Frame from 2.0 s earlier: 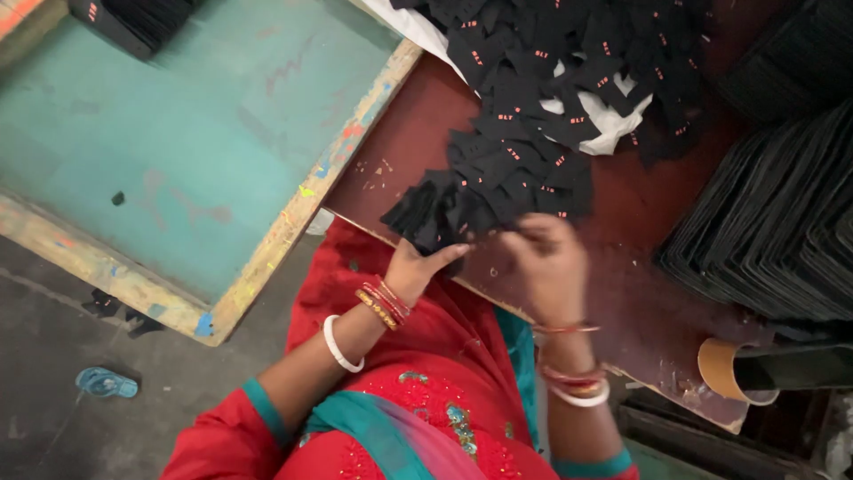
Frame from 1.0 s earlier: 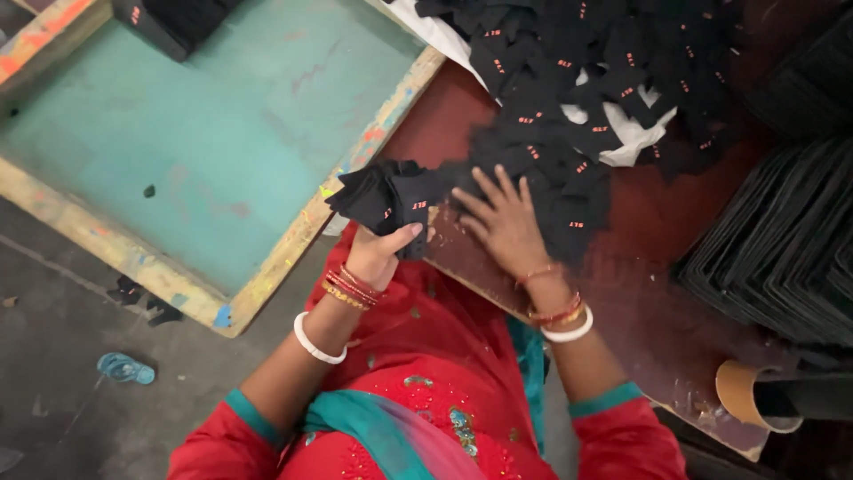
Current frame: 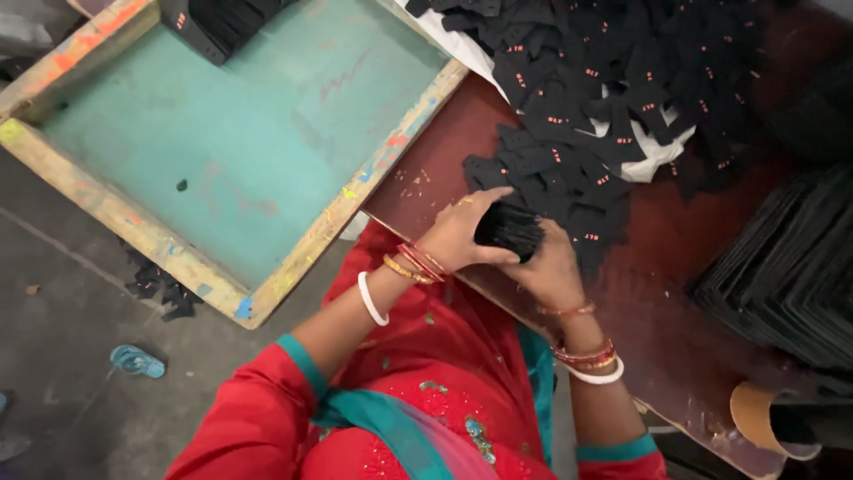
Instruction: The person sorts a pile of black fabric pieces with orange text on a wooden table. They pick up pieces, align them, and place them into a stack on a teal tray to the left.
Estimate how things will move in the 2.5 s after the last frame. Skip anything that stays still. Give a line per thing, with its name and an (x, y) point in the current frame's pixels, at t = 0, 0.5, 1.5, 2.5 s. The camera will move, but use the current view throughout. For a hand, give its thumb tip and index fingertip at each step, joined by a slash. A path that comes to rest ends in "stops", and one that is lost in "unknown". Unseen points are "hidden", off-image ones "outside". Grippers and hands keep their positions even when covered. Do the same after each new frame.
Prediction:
thick bundle of black fabric pieces: (509, 229) (497, 236) (136, 29) (171, 19)
left hand: (511, 269)/(505, 184) (505, 279)/(493, 178) (81, 76)/outside outside
right hand: (500, 264)/(514, 227) (466, 268)/(510, 211) (124, 78)/(134, 16) (178, 68)/(199, 11)

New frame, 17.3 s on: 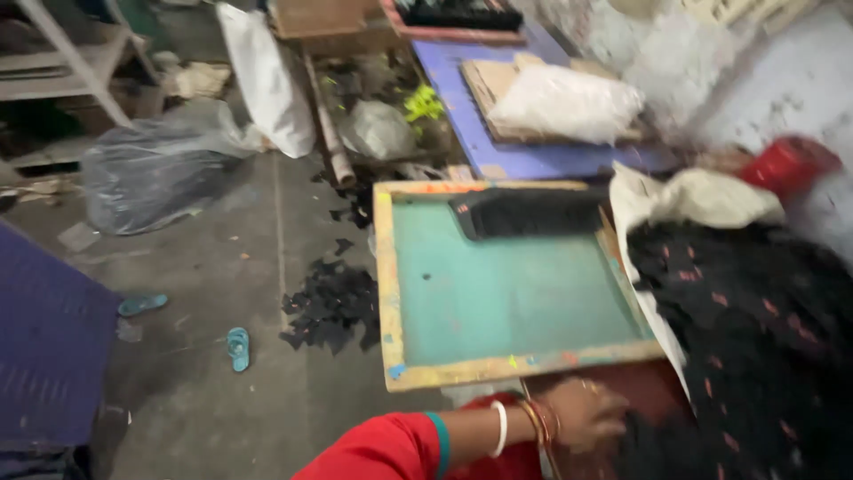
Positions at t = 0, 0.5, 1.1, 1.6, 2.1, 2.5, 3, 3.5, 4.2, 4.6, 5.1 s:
small bundle of black fabric pieces: hidden hidden hidden (601, 462) (629, 474) (589, 435) (605, 425) (591, 434) (577, 427) (590, 444) (615, 474)
left hand: (618, 426)/(620, 400) (608, 428)/(612, 421) (599, 429)/(607, 424) outside outside (610, 462)/(608, 469) (616, 449)/(608, 465) (602, 465)/(598, 474) (600, 455)/(593, 462) (606, 469)/(599, 472) outside

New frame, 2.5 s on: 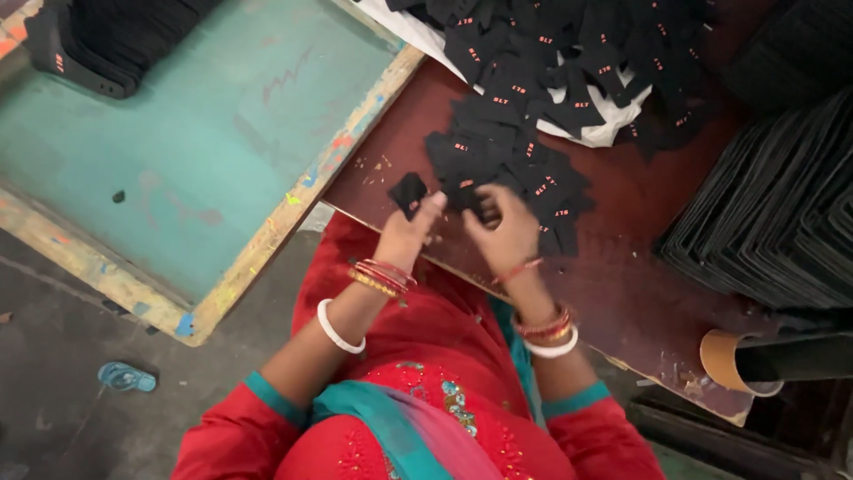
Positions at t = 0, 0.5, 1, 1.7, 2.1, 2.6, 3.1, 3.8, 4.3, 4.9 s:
small bundle of black fabric pieces: (409, 193) (412, 175) (412, 189) (396, 195) (414, 200) (445, 206) (433, 212) (465, 217) (445, 215) (445, 206)
left hand: (436, 200)/(442, 203) (431, 188)/(436, 204) (434, 207)/(438, 212) (426, 202)/(427, 210) (436, 209)/(435, 214) (470, 213)/(461, 229) (454, 219)/(453, 228) (480, 247)/(467, 226) (466, 222)/(463, 234) (471, 226)/(463, 230)
right hand: (461, 217)/(478, 193) (543, 212)/(561, 194) (512, 237)/(526, 207) (477, 223)/(485, 200) (519, 204)/(537, 202) (545, 216)/(559, 202) (490, 250)/(504, 232) (509, 273)/(514, 260) (577, 232)/(593, 217) (589, 222)/(607, 213)

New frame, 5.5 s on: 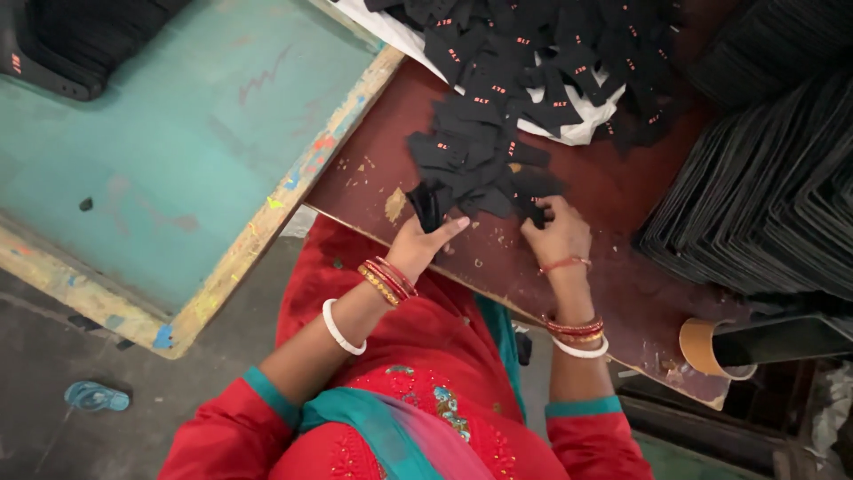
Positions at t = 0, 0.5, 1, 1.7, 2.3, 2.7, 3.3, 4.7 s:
small bundle of black fabric pieces: (429, 205) (437, 213) (451, 209) (434, 202) (389, 189) (407, 193) (393, 193) (441, 208)
left hand: (463, 223)/(457, 227) (456, 222)/(462, 223) (475, 222)/(473, 226) (457, 216)/(453, 206) (423, 209)/(414, 189) (441, 213)/(431, 198) (426, 206)/(422, 205) (456, 247)/(450, 197)
right hand: (527, 220)/(540, 204) (507, 217)/(522, 204) (494, 232)/(501, 217) (476, 227)/(479, 209) (506, 147)/(491, 121) (465, 216)/(483, 183) (492, 187)/(493, 156) (482, 237)/(469, 232)

